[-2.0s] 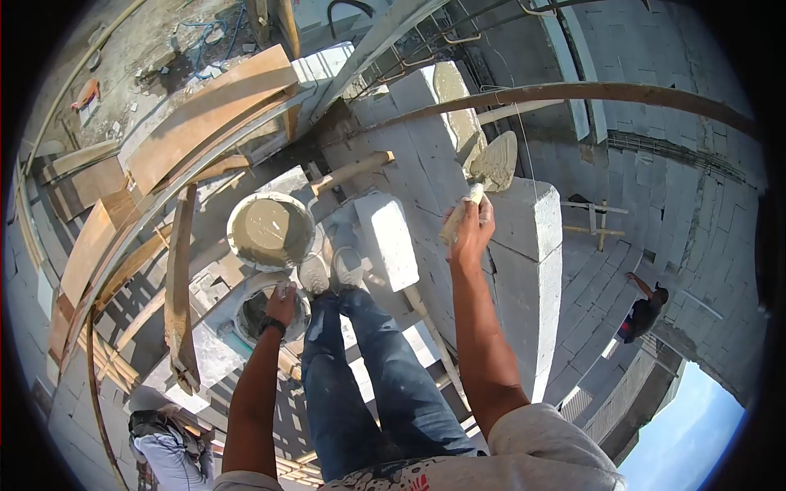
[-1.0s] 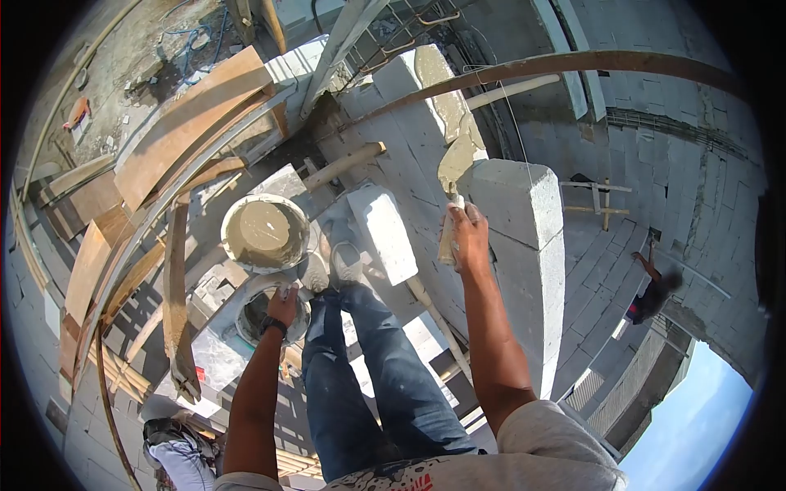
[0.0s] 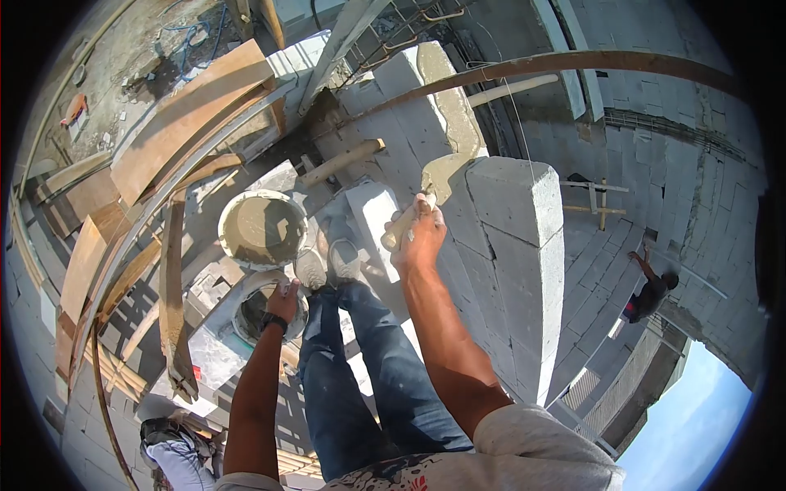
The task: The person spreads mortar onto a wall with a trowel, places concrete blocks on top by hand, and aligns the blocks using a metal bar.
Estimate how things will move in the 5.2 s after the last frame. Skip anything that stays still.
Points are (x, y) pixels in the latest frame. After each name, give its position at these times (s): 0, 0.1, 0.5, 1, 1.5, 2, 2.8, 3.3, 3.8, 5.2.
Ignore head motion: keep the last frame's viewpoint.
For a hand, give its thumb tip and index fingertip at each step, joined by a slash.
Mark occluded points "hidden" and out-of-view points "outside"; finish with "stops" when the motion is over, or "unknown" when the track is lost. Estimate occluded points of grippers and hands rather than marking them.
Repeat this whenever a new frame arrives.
pointed mortar trowel with wooden handle: (435, 189) (434, 199) (318, 237) (282, 229) (292, 243) (322, 243) (461, 205) (453, 221) (558, 190) (281, 239)
white mortar bucket: (262, 228) (262, 228) (262, 228) (271, 225) (286, 220) (262, 231) stops
left hand: (296, 281)/(286, 282) (296, 283)/(288, 284) (280, 287)/(270, 286) (240, 243)/(237, 244) (260, 253)/(259, 243) (235, 266)/(231, 255) (281, 281)/(265, 263) (302, 283)/(286, 273) (300, 282)/(285, 272) (313, 309)/(298, 297)
right hand: (419, 196)/(418, 202) (408, 217)/(412, 217) (327, 276)/(332, 256) (288, 238)/(291, 235) (298, 255)/(294, 240) (331, 282)/(338, 262) (468, 230)/(468, 222) (460, 268)/(455, 257) (577, 236)/(569, 244) (375, 250)/(408, 221)

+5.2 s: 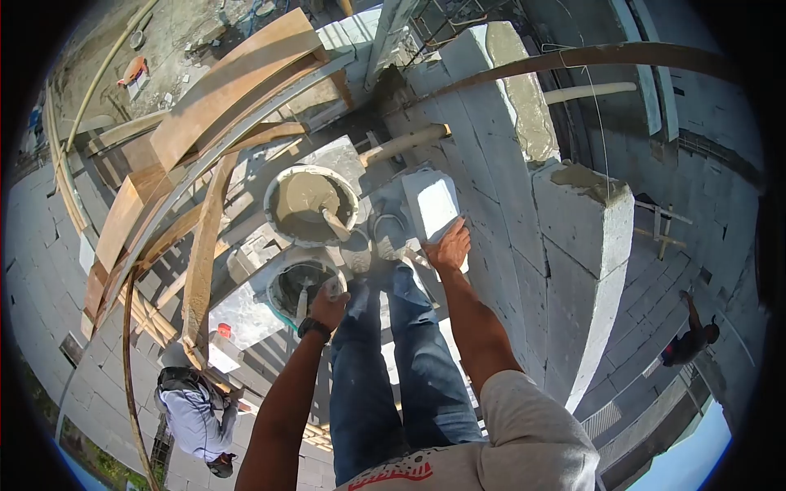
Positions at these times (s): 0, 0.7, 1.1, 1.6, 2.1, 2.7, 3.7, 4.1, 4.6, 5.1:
large white concrete block: (435, 212) (737, 314) (662, 87) (596, 98) (568, 93) (566, 99) stops
left hand: (346, 295)/(334, 280) (450, 266)/(443, 239) (585, 234)/(563, 183) (597, 209)/(569, 175) unknown

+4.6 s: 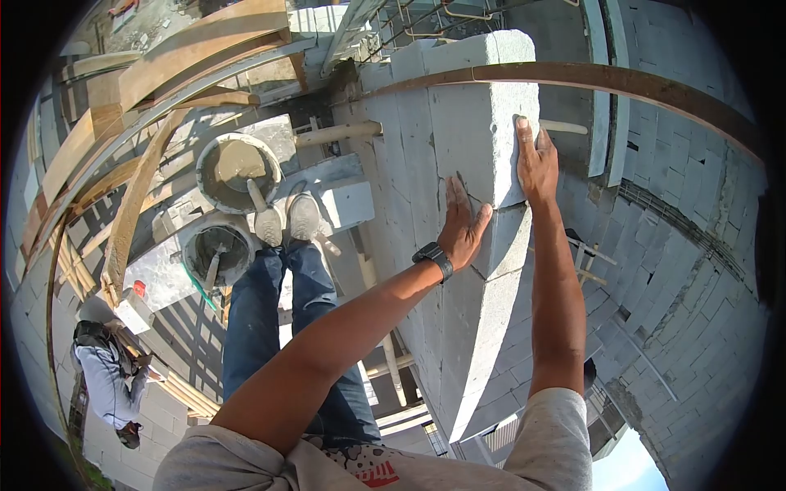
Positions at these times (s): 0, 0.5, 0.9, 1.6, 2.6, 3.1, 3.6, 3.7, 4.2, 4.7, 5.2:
large white concrete block: (484, 120) (485, 121) (483, 120) (480, 121) (479, 119) (460, 102) (462, 101) (462, 102) (471, 106) (482, 111) (473, 109)
right hand: (522, 120)/(522, 127) (522, 120)/(520, 125) (523, 121)/(524, 128) (524, 126)/(528, 142) (522, 125)/(531, 136) (523, 132)/(535, 138) (529, 134)/(535, 142) (528, 133)/(536, 141) (527, 132)/(533, 145) (528, 132)/(543, 132) (383, 190)/(396, 173)

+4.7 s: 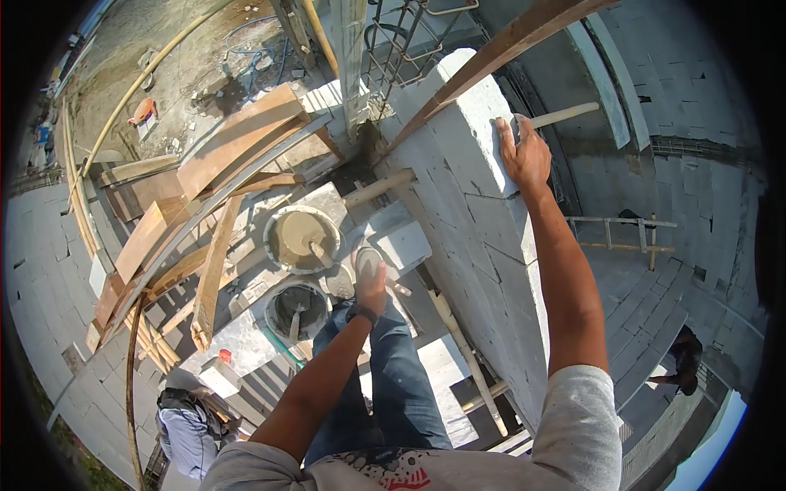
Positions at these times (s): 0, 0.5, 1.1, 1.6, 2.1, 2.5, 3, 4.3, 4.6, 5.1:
pointed mortar trowel with wooden handle: (314, 247) (314, 247) (310, 243) (343, 224) (346, 251) (331, 243) (323, 253) (530, 173) (508, 111) (544, 200)
white mortar bucket: (302, 239) (302, 239) (302, 237) (316, 231) (318, 228) (305, 234) stops
large white concrete block: (476, 125) (463, 136) stops
left hand: (380, 278)/(383, 263) (327, 285)/(317, 286) (280, 258)/(270, 253) (297, 253)/(292, 242) (303, 248)/(299, 235) (280, 257)/(272, 244) (305, 279)/(298, 270) (328, 311)/(323, 292) (311, 330)/(306, 315) (325, 336)/(314, 323)
right hand: (500, 123)/(518, 119) (401, 206)/(408, 191) (314, 261)/(318, 249) (349, 228)/(352, 227) (357, 253)/(356, 241) (354, 268)/(356, 256) (349, 289)/(351, 271) (539, 254)/(546, 234) (523, 179)/(532, 151) (544, 274)/(559, 243)

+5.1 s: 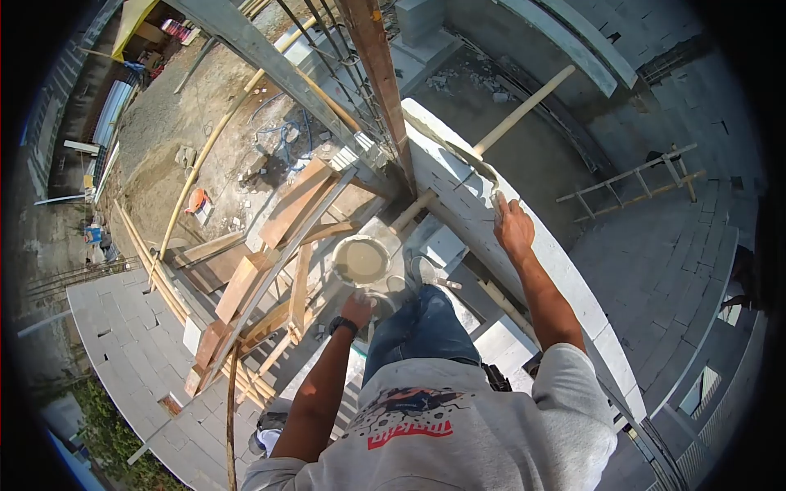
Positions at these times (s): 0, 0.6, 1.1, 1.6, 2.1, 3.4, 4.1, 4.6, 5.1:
pointed mortar trowel with wooden handle: (484, 172) (439, 125) (441, 140) (476, 168) (382, 239) (384, 258) (357, 268) (362, 267) (410, 254)
left hand: (374, 301)/(368, 297) (371, 300)/(364, 295) (370, 304)/(361, 297) (377, 295)/(369, 286) (354, 291)/(346, 288) (350, 274)/(343, 271) (356, 303)/(343, 299) (358, 312)/(348, 306) (350, 315)/(342, 306)
right hand: (501, 219)/(500, 195) (452, 150)/(459, 146) (457, 156)/(463, 158) (494, 197)/(501, 191) (406, 261)/(405, 246) (403, 265)/(404, 257) (380, 283)/(381, 273) (382, 282)/(382, 273) (434, 296)/(436, 283)

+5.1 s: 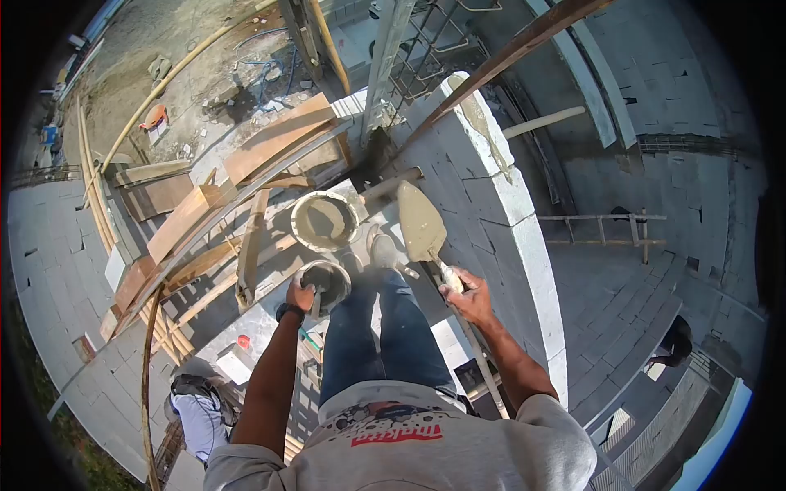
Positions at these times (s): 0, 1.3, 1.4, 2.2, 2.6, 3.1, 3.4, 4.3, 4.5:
pointed mortar trowel with wooden handle: (425, 236) (506, 133) (522, 139) (498, 130) (481, 96) (486, 108) (492, 124) (508, 164) (513, 175)
left hand: (310, 285)/(301, 272) (361, 276)/(350, 260) (355, 272)/(345, 257) (353, 279)/(341, 266) (350, 291)/(336, 278) (354, 283)/(340, 270) stops
right hand: (444, 290)/(445, 275) (513, 182)/(519, 166) (527, 189)/(534, 173) (517, 156)/(521, 152) (494, 116)/(500, 116) (499, 128)/(505, 135) (506, 145)/(510, 151) (522, 188)/(523, 192) (526, 200)/(526, 204)

